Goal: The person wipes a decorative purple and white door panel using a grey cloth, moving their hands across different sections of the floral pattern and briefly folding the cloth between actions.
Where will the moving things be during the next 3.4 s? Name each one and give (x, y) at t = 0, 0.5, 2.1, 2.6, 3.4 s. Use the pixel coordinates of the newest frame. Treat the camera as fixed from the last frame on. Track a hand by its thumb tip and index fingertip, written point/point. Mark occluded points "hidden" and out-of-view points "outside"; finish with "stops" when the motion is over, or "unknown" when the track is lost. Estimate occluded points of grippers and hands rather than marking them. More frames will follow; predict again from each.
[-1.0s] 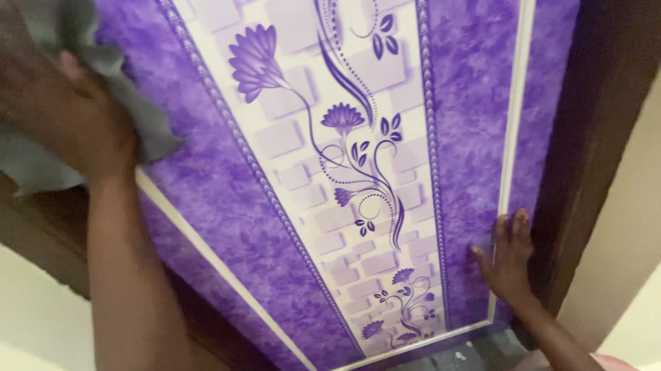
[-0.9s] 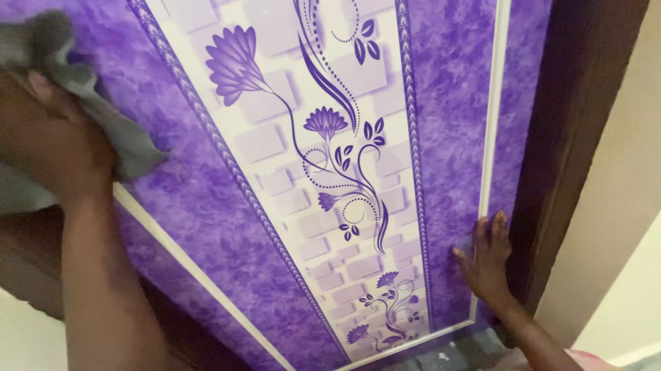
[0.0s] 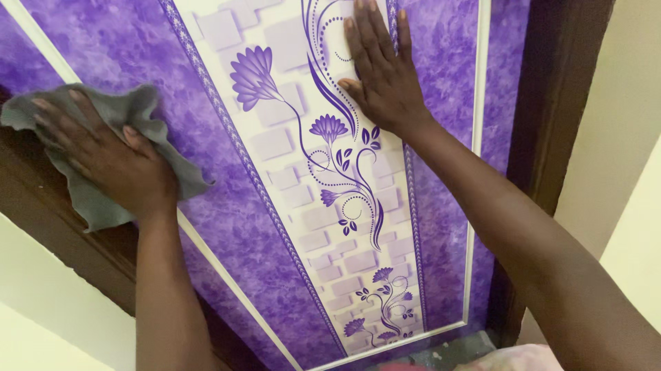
grey cleaning cloth: (108, 153) (124, 81) (188, 229) (214, 203) (265, 154)
left hand: (123, 134)/(78, 100) (149, 52)/(97, 6) (209, 209)/(189, 184) unknown
right hand: (337, 80)/(350, 20) (349, 69)/(367, 7) (372, 67)/(381, 27) (365, 66)/(382, 20) (355, 62)/(383, 9)

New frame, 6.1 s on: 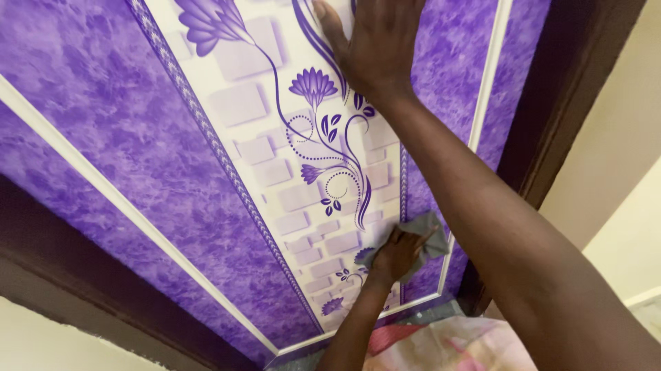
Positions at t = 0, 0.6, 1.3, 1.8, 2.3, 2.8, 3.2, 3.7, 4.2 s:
grey cleaning cloth: (411, 245) (183, 263) (203, 254) (373, 227) (291, 211) (198, 266) (344, 248) (316, 224) (100, 51)
left hand: (418, 246)/(426, 224) (213, 233)/(173, 219) (221, 228)/(177, 219) (398, 234)/(391, 213) (312, 205)/(284, 181) (229, 230)/(176, 237) (363, 253)/(359, 228) (325, 221)/(308, 199) (151, 52)/(71, 43)

